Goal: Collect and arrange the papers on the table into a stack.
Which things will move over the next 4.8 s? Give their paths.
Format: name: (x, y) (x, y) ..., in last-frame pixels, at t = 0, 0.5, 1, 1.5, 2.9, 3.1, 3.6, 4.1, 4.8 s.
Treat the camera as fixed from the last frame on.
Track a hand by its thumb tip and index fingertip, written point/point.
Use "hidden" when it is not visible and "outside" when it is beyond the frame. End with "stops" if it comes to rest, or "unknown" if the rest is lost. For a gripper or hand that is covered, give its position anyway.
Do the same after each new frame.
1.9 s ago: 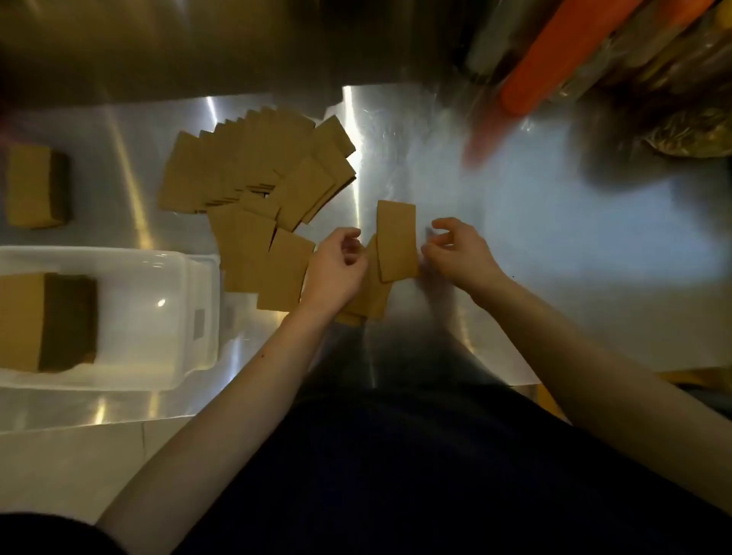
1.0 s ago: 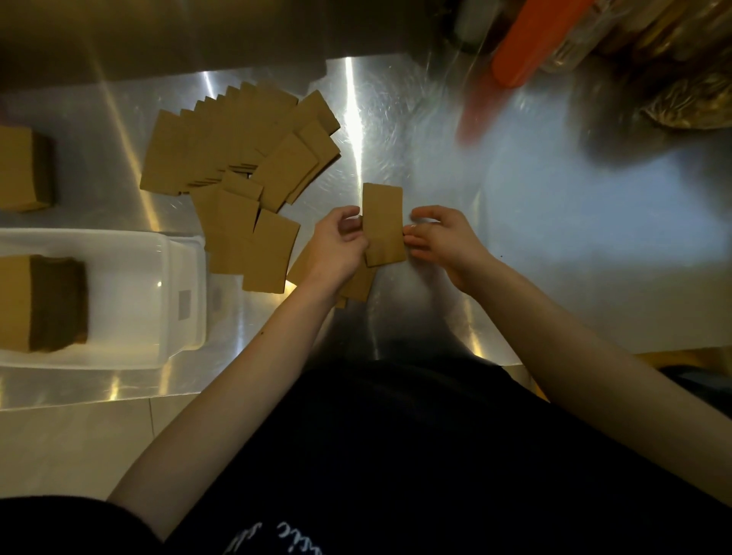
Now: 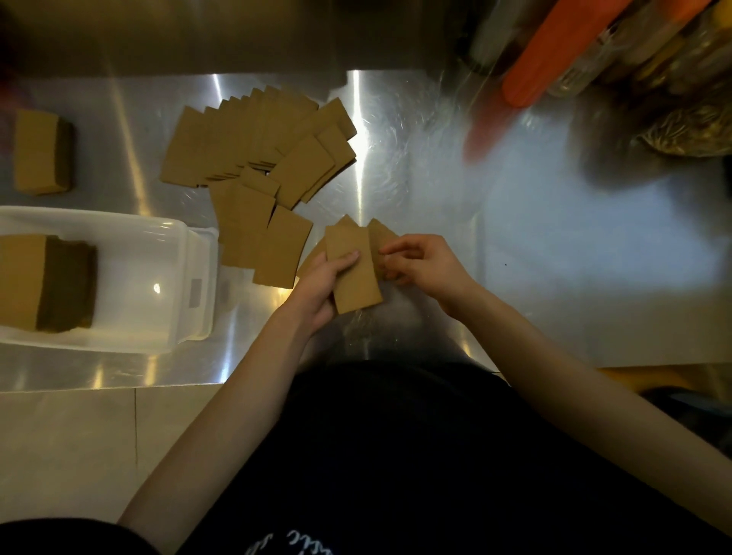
stack of brown paper sleeves: (353, 268) (306, 293) (298, 288) (284, 306) (235, 315) (236, 316) (239, 315) (238, 317) (233, 325)
brown paper sleeve: (383, 238) (340, 277) (277, 289) hidden hidden hidden hidden hidden hidden
small bunch of brown paper sleeves: (319, 249) (319, 249) (319, 249) (333, 261) (332, 268) (330, 266) (328, 271) (333, 259) (287, 256)
left hand: (356, 255)/(352, 245) (298, 262)/(311, 246) (280, 246)/(307, 239) (287, 281)/(296, 255) (227, 285)/(238, 265) (228, 286)/(238, 265) (233, 286)/(241, 266) (231, 287)/(238, 268) (219, 295)/(228, 272)
right hand: (387, 258)/(385, 250) (360, 264)/(379, 227) (353, 233)/(358, 229) (334, 244)/(351, 224) (335, 257)/(359, 233) (333, 254)/(360, 231) (318, 272)/(363, 231) (331, 250)/(350, 222) (279, 248)/(299, 210)

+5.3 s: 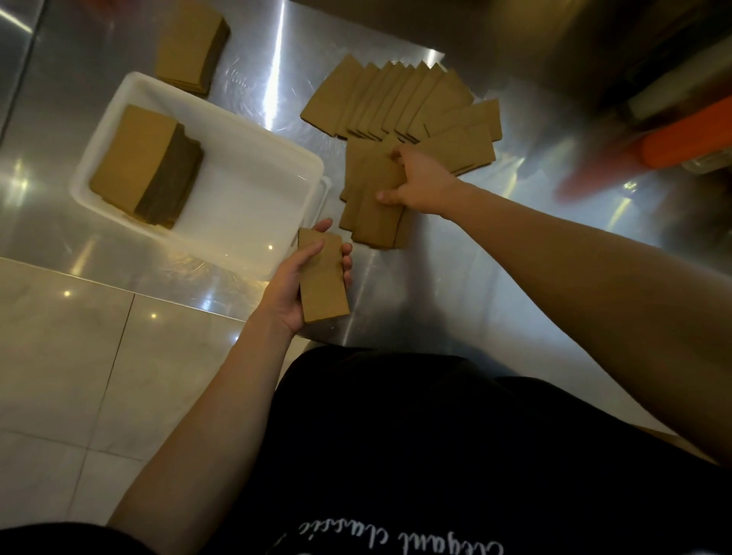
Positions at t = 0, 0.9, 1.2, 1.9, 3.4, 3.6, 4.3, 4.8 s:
stack of brown paper sleeves: (324, 276) (359, 270) (372, 263) (345, 263) (340, 263) (331, 263) (328, 269) (356, 261)
small bunch of brown paper sleeves: (381, 204) (388, 237) (381, 249) hidden hidden hidden hidden hidden
brown paper sleeve: (370, 179) (370, 179) (370, 179) (365, 180) (365, 178) (362, 184) (372, 211) (390, 245)
left hand: (329, 242)/(337, 225) (366, 216)/(388, 228) (377, 236)/(394, 239) (347, 227)/(357, 223) (337, 221)/(349, 218) (320, 217)/(341, 217) (320, 224)/(339, 223) (344, 209)/(373, 219)
right hand: (377, 197)/(392, 155) (386, 222)/(385, 196) (375, 230)/(378, 198) (373, 183)/(401, 153) (367, 173)/(379, 141) (359, 199)/(373, 165) (377, 194)/(380, 168) (403, 204)/(401, 203)

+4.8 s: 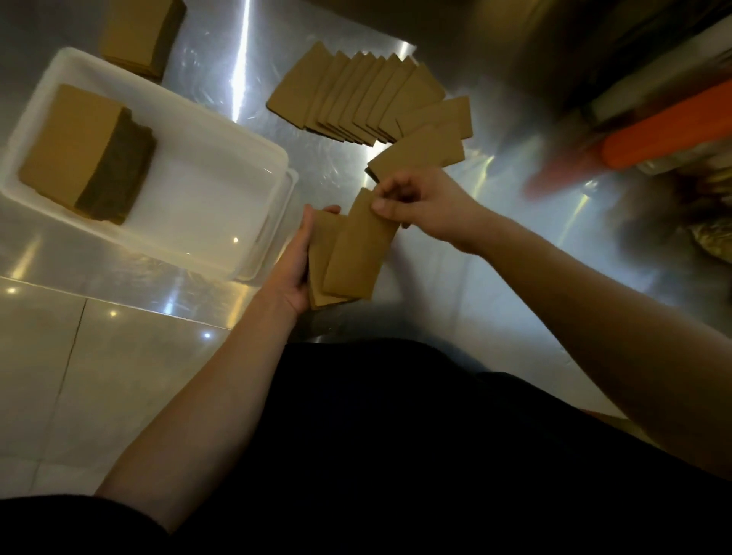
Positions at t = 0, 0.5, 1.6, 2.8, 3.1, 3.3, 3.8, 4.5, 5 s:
stack of brown paper sleeves: (327, 260) (352, 262) (368, 205) (359, 195) (345, 192) (345, 193) (344, 194) (380, 239) (438, 277)
bunch of brown paper sleeves: (421, 146) (421, 146) (447, 135) (439, 93) (431, 96) (429, 84) (427, 85) (454, 207) (495, 301)
left hand: (314, 206)/(344, 217) (355, 220)/(368, 218) (377, 154)/(378, 160) (364, 147)/(366, 148) (349, 144)/(352, 143) (348, 145)/(351, 145) (342, 147)/(349, 145) (393, 175)/(416, 194) (445, 239)/(453, 247)
right hand: (375, 202)/(372, 201) (414, 181)/(431, 171) (434, 151)/(469, 146) (433, 102)/(453, 73) (423, 107)/(442, 81) (421, 98)/(435, 66) (427, 97)/(441, 72) (439, 196)/(439, 161) (448, 252)/(461, 201)

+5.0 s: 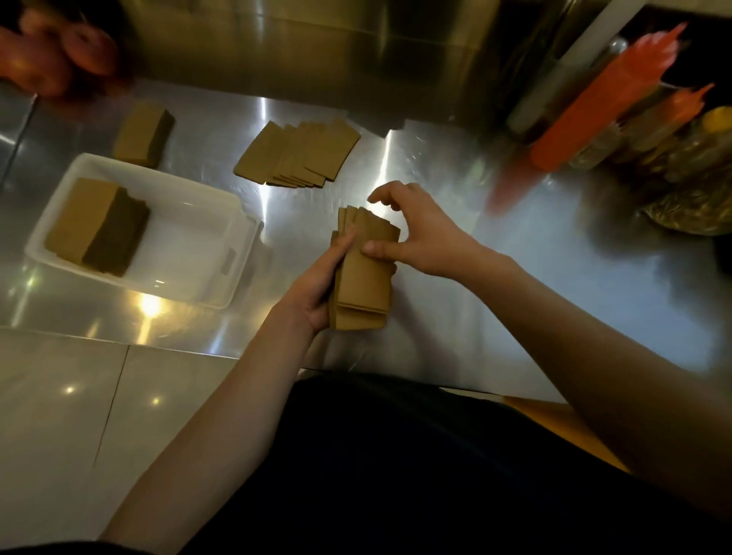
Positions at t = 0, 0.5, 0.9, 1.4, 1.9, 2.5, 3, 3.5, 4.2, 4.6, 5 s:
stack of brown paper sleeves: (363, 270) (358, 284) (303, 264) (294, 258) (301, 264) (302, 251) (305, 243) (295, 236) (292, 224) (291, 221) (283, 224)
left hand: (354, 233)/(378, 246) (350, 245)/(376, 250) (310, 218)/(315, 219) (305, 233)/(308, 218) (313, 242)/(310, 215) (305, 216)/(310, 204) (307, 212)/(317, 197) (274, 198)/(299, 192) (280, 191)/(303, 184) (276, 187)/(298, 183) (268, 189)/(291, 187)
right hand: (360, 244)/(369, 204) (359, 258)/(369, 253) (294, 277)/(324, 261) (308, 286)/(322, 261) (311, 297)/(324, 266) (299, 281)/(328, 250) (295, 273)/(325, 259) (344, 183)/(365, 175) (326, 156)/(351, 121) (328, 146)/(343, 128) (311, 159)/(330, 138)

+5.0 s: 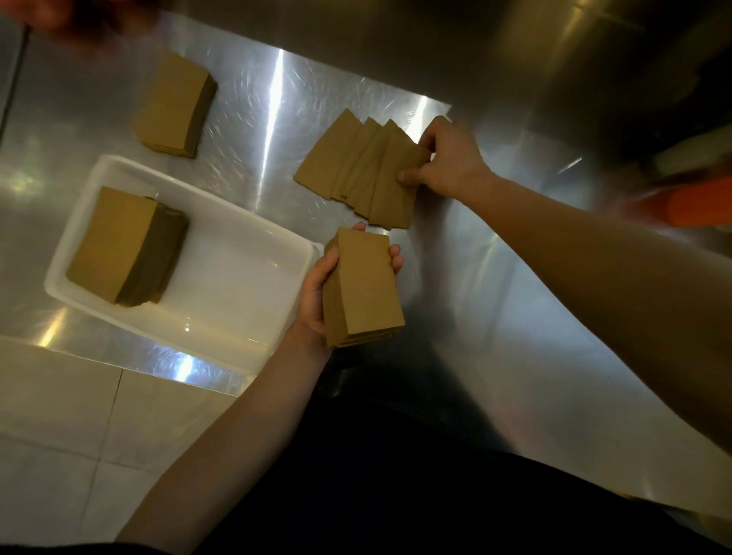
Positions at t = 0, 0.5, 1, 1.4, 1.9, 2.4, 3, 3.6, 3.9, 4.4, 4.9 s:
stack of brown paper sleeves: (363, 287) (363, 287) (364, 289) (363, 288) (362, 291) (361, 292) (368, 294) (383, 334) (405, 359) (417, 356) (439, 349)
fanned bunch of brown paper sleeves: (366, 167) (376, 170) (377, 168) (374, 169) (357, 168) (338, 158) (394, 161) (464, 316) (448, 339) hidden hidden
left hand: (353, 245)/(374, 230) (354, 246)/(375, 230) (354, 247)/(377, 231) (354, 246)/(375, 230) (356, 248)/(377, 232) (351, 252)/(372, 233) (354, 255)/(370, 232) (397, 289)/(421, 283) (431, 331)/(442, 322) (444, 349)/(442, 281) (469, 372)/(467, 315)
right hand: (395, 177)/(421, 146) (411, 177)/(438, 146) (410, 175)/(432, 141) (402, 177)/(429, 140) (374, 180)/(394, 135) (341, 157)/(364, 109) (405, 161)/(426, 129) (484, 310)/(470, 258) (453, 322)/(454, 259) (451, 354)/(449, 355) (435, 382)/(458, 349)

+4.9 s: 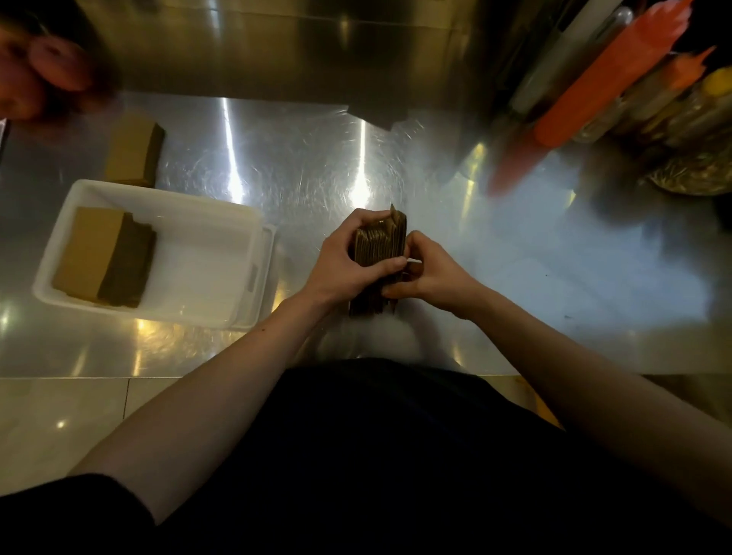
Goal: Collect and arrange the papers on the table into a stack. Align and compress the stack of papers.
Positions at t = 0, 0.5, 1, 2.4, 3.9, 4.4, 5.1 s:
stack of brown paper sleeves: (379, 257) (386, 274) (391, 282) (373, 274) (389, 268) (398, 276) (400, 260)
left hand: (403, 260)/(388, 218) (401, 295)/(386, 248) (396, 317)/(373, 259) (380, 307)/(370, 256) (397, 296)/(383, 252) (387, 304)/(381, 258) (387, 281)/(370, 237)
right hand: (387, 291)/(399, 262) (384, 302)/(393, 272) (385, 315)/(393, 256) (379, 311)/(375, 258) (386, 307)/(401, 255) (390, 306)/(403, 246) (399, 293)/(405, 250)

